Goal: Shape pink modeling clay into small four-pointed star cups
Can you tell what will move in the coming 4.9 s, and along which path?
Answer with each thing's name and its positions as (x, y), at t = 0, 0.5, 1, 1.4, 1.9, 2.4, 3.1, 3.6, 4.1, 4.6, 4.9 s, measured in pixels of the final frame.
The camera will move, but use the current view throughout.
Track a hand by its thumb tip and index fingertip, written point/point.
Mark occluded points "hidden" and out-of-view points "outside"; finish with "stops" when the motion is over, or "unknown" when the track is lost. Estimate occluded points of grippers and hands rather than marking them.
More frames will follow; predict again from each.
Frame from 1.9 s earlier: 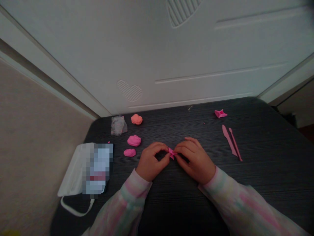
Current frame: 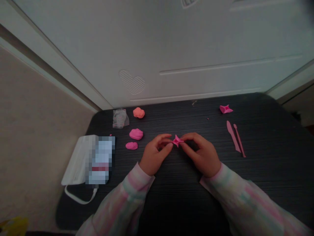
pink clay star cup: (177, 141) (175, 143) (176, 146) (174, 143) (176, 146) (176, 145) (173, 142) (186, 141) (244, 109) (236, 105) (233, 106)
left hand: (172, 145)/(172, 136) (172, 145)/(173, 142) (173, 147)/(173, 147) (173, 147)/(171, 142) (173, 149)/(176, 145) (173, 149)/(177, 145) (173, 145)/(171, 140) (168, 140)/(168, 136) (169, 140)/(168, 138) (167, 139)/(165, 137) (166, 140)/(166, 138)
right hand: (182, 144)/(180, 142) (179, 147)/(178, 144) (179, 147)/(177, 146) (181, 147)/(178, 142) (179, 148)/(177, 145) (180, 147)/(178, 146) (180, 148)/(176, 144) (193, 143)/(190, 142) (247, 113)/(244, 111) (239, 108)/(236, 107) (238, 108)/(235, 107)

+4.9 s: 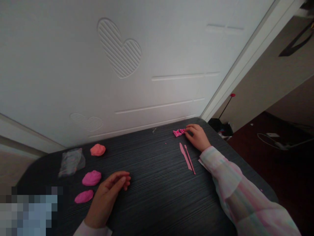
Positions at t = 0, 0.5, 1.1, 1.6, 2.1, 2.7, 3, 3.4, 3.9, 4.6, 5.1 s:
pink clay piece: (84, 197) (84, 197) (84, 197) (85, 203) (131, 191) (146, 177) (156, 163) (144, 175) (143, 181) stops
small pink clay lump: hidden hidden hidden hidden hidden (133, 194) (130, 190) (124, 186) (115, 187) (89, 199) (88, 200)
left hand: (127, 178)/(128, 175) (127, 177)/(128, 175) (121, 187)/(127, 183) (90, 204)/(94, 195) (132, 196)/(137, 188) (136, 200)/(137, 199) (134, 197)/(133, 193) (129, 192)/(128, 184) (118, 194)/(115, 177) (93, 203)/(90, 196) (88, 202)/(84, 190)
right hand: (186, 133)/(184, 132) (190, 131)/(187, 129) (195, 134)/(192, 129) (156, 170)/(151, 168) (132, 198)/(129, 190) (146, 173)/(148, 170) (156, 161)/(154, 159) (141, 178)/(138, 175) (141, 181)/(143, 171) (139, 186)/(138, 176) (141, 180)/(142, 174)

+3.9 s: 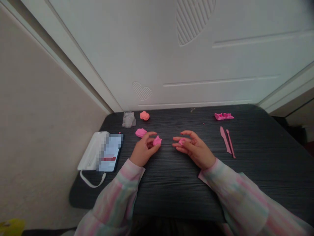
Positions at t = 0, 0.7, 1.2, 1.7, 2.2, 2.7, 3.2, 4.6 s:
pink clay piece: (182, 142) (183, 141) (182, 142) (184, 142) (177, 141) (179, 141) (178, 138) (174, 139)
small pink clay lump: (157, 141) (139, 144) stops
left hand: (160, 145)/(157, 135) (142, 146)/(139, 143) (140, 144)/(136, 136) (184, 145)/(185, 140) (177, 141)/(176, 142) stops

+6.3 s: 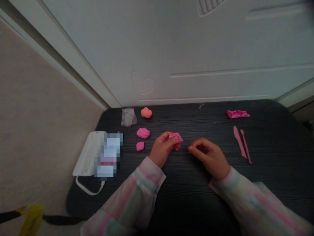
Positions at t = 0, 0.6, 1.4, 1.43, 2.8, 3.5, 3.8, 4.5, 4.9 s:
pink clay piece: (176, 138) (137, 156) (68, 197) (68, 197) (71, 195) (153, 158) (182, 141) (181, 138) (179, 141)
left hand: (179, 137)/(177, 139) (141, 154)/(141, 155) (69, 196)/(74, 197) (68, 196)/(74, 198) (70, 194)/(77, 194) (155, 157)/(156, 155) (185, 141)/(185, 141) (180, 137)/(181, 138) (182, 141)/(180, 140)
right hand: (188, 148)/(192, 151) (176, 136)/(176, 135) (117, 131)/(117, 134) (117, 131)/(118, 134) (128, 129)/(128, 131) (165, 157)/(154, 146) (186, 138)/(183, 139) (185, 146)/(179, 138) (184, 148)/(179, 145)

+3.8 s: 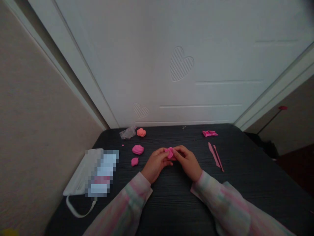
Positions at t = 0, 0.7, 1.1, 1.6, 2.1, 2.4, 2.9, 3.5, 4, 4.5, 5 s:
pink clay piece: (170, 153) (169, 152) (168, 154) (169, 157) (171, 160) (171, 159) (172, 155) (168, 154) (169, 157) (169, 156) (169, 154)
left hand: (172, 152)/(172, 153) (169, 150)/(170, 152) (171, 154)/(169, 154) (168, 156)/(170, 155) (172, 162)/(176, 161) (172, 162)/(175, 160) (174, 157)/(177, 156) (171, 154)/(172, 158) (171, 155)/(170, 155) stops
right hand: (173, 151)/(171, 152) (173, 158)/(168, 152) (173, 160)/(168, 158) (172, 159)/(171, 159) (171, 162)/(173, 156) (172, 160)/(172, 156) (173, 154)/(170, 155) (170, 155)/(168, 156) (171, 155)/(170, 156) (169, 156)/(170, 158) (170, 154)/(172, 155)

